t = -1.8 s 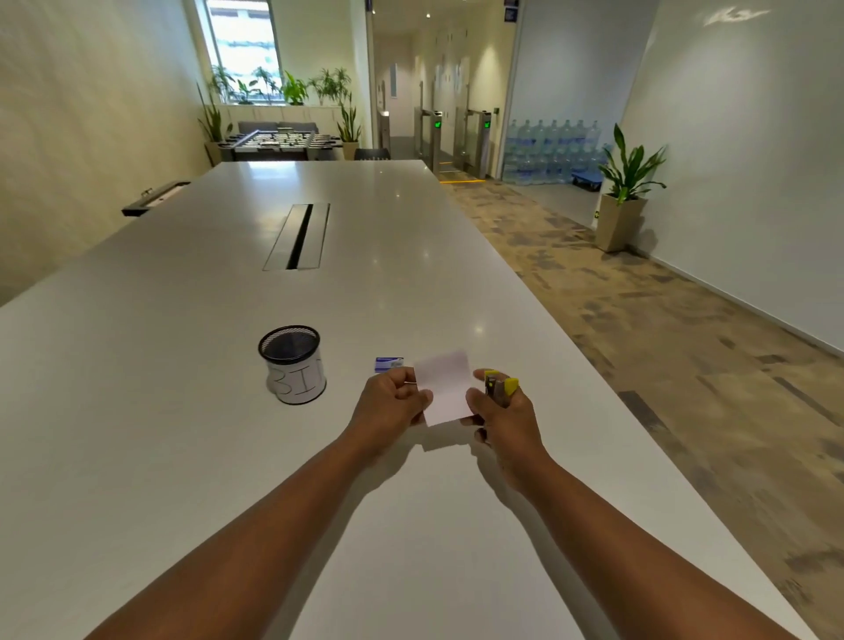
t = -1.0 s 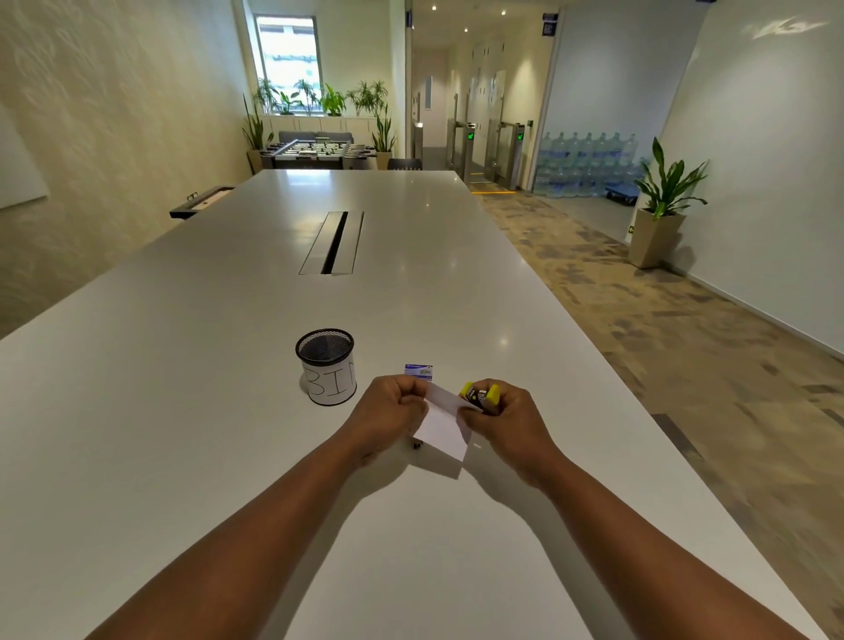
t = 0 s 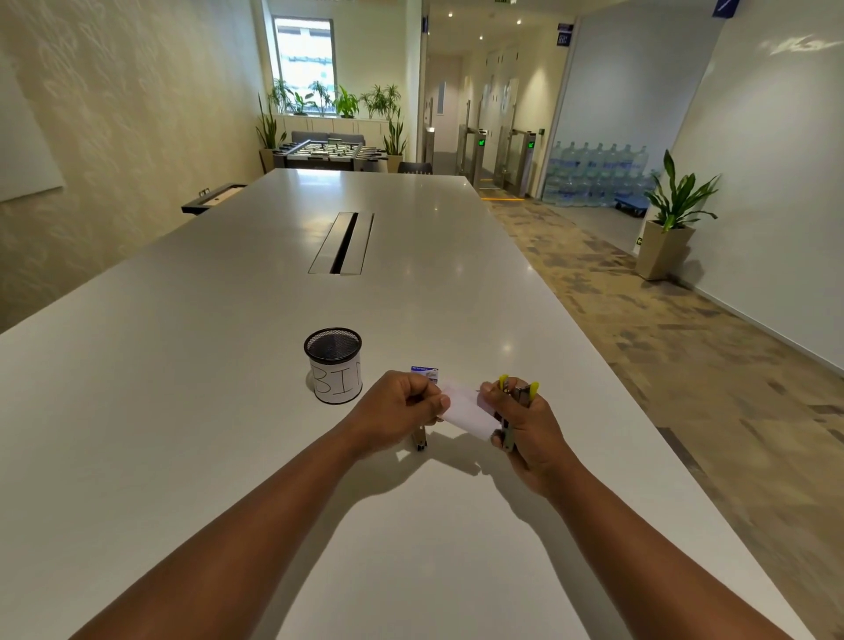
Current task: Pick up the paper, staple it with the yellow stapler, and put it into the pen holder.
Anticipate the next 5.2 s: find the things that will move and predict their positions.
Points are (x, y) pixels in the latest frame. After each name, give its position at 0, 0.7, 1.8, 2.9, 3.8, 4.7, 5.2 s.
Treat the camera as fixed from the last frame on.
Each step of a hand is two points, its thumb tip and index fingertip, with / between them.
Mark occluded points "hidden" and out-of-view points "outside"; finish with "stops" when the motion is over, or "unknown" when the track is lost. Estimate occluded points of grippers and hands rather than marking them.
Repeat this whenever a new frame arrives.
small pale pink paper: (468, 412) (455, 412) (460, 418) (465, 414) (444, 420) (443, 427) (452, 435)
yellow stapler: (514, 401) (507, 393) (513, 392) (498, 389) (488, 400) stops
left hand: (443, 399)/(440, 413) (447, 398)/(448, 410) (440, 397)/(448, 399) (447, 410)/(445, 416) (449, 390)/(444, 389) (455, 396)/(450, 396) (447, 401)/(434, 402)
right hand: (478, 389)/(489, 394) (472, 395)/(476, 402) (481, 392)/(478, 395) (473, 403)/(475, 399) (457, 412)/(461, 412) (462, 399)/(461, 412) (469, 404)/(468, 418)

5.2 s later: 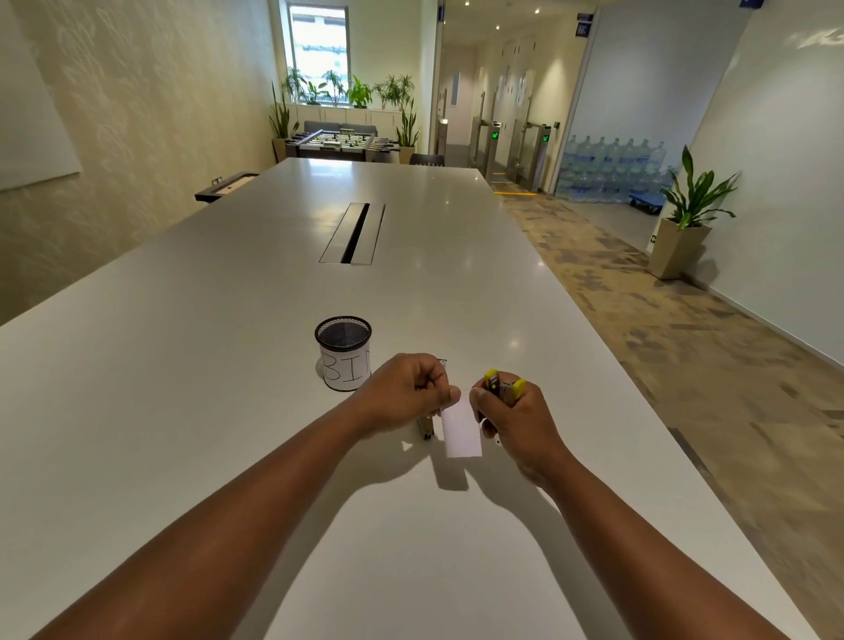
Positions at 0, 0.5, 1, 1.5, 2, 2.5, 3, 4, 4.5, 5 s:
small pale pink paper: (460, 425) (455, 410) (465, 406) (461, 384) (456, 370) (460, 386) (457, 384) (436, 373) (430, 368) (440, 355)
yellow stapler: (502, 391) (506, 389) (522, 388) (530, 391) (507, 414) (474, 430) (467, 426) (474, 419) (473, 400) (479, 416)
left hand: (456, 391)/(442, 391) (445, 376)/(448, 394) (452, 384)/(444, 412) (436, 362)/(439, 387) (433, 375)/(436, 365) (449, 395)/(447, 364) (434, 385)/(444, 369) (418, 379)/(426, 367) (414, 372)/(419, 361) (422, 356)/(426, 338)
right hand: (477, 395)/(476, 408) (477, 385)/(475, 397) (491, 380)/(488, 392) (496, 385)/(490, 394) (485, 382)/(485, 404) (460, 393)/(454, 390) (453, 391)/(448, 389) (459, 409)/(461, 400) (472, 393)/(489, 410) (455, 375)/(456, 345)

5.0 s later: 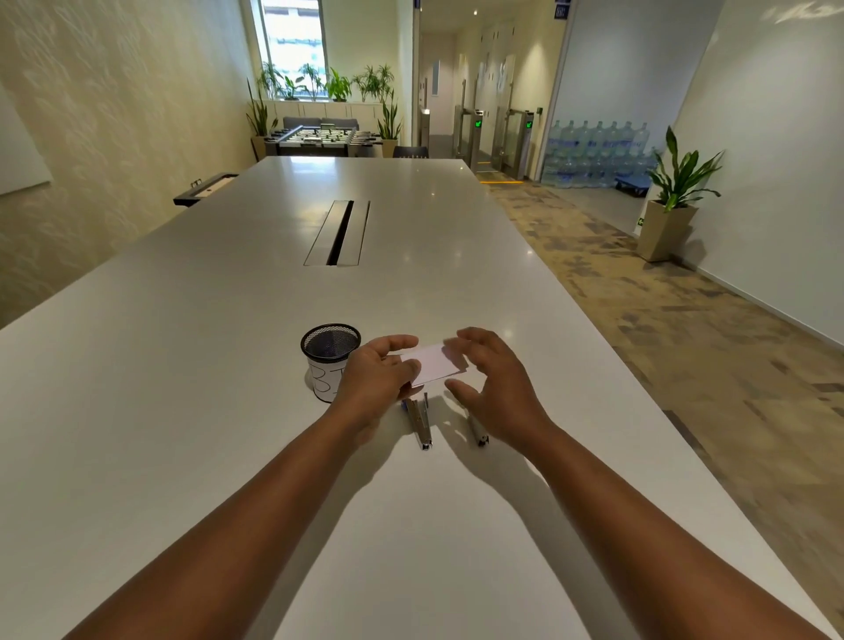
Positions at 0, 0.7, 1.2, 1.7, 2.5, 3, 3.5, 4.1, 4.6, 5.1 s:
left hand: (415, 365)/(418, 345) (416, 346)/(405, 336) (423, 362)/(433, 348) (432, 361)/(426, 352) (434, 358)/(424, 348) (441, 364)/(434, 341) (444, 361)/(432, 336) (443, 366)/(432, 337) (439, 358)/(429, 336) (429, 340)/(423, 334)
right hand: (450, 382)/(449, 351) (466, 347)/(463, 342) (464, 358)/(457, 345) (459, 360)/(451, 344) (459, 363)/(454, 344) (465, 358)/(458, 339) (466, 357)/(456, 336) (466, 357)/(457, 338) (465, 355)/(455, 334) (463, 352)/(452, 332)

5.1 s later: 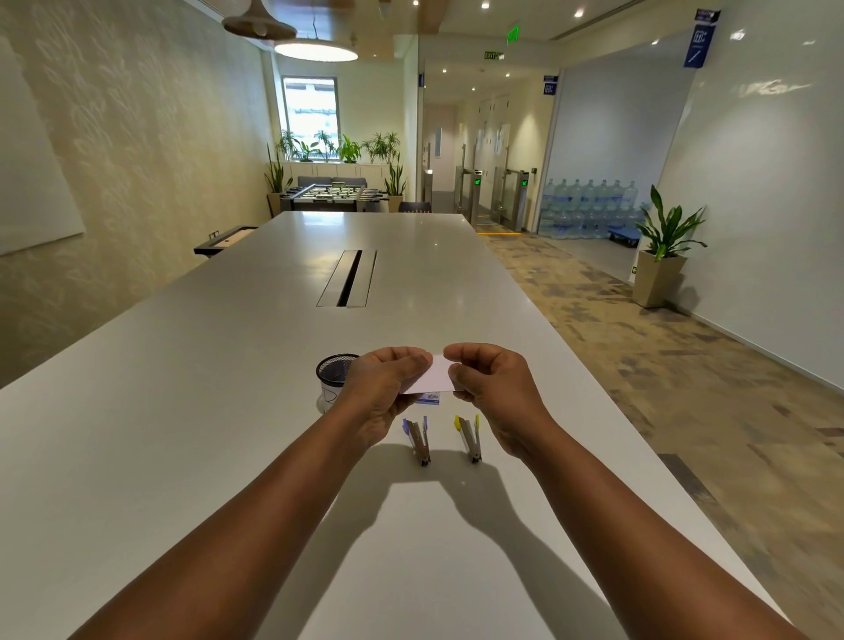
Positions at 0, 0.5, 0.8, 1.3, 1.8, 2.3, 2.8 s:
small pale pink paper: (435, 375) (436, 372) (438, 373) (439, 376) (426, 375) (387, 365) (340, 367)
left hand: (426, 360)/(421, 356) (412, 377)/(426, 356) (420, 372)/(432, 356) (431, 370)/(428, 360) (408, 393)/(422, 357) (338, 424)/(358, 409) (330, 441)/(351, 437)
right hand: (454, 370)/(445, 353) (460, 370)/(452, 354) (459, 371)/(450, 355) (456, 371)/(445, 356) (445, 391)/(444, 354) (411, 365)/(401, 358) (359, 362)/(344, 362)

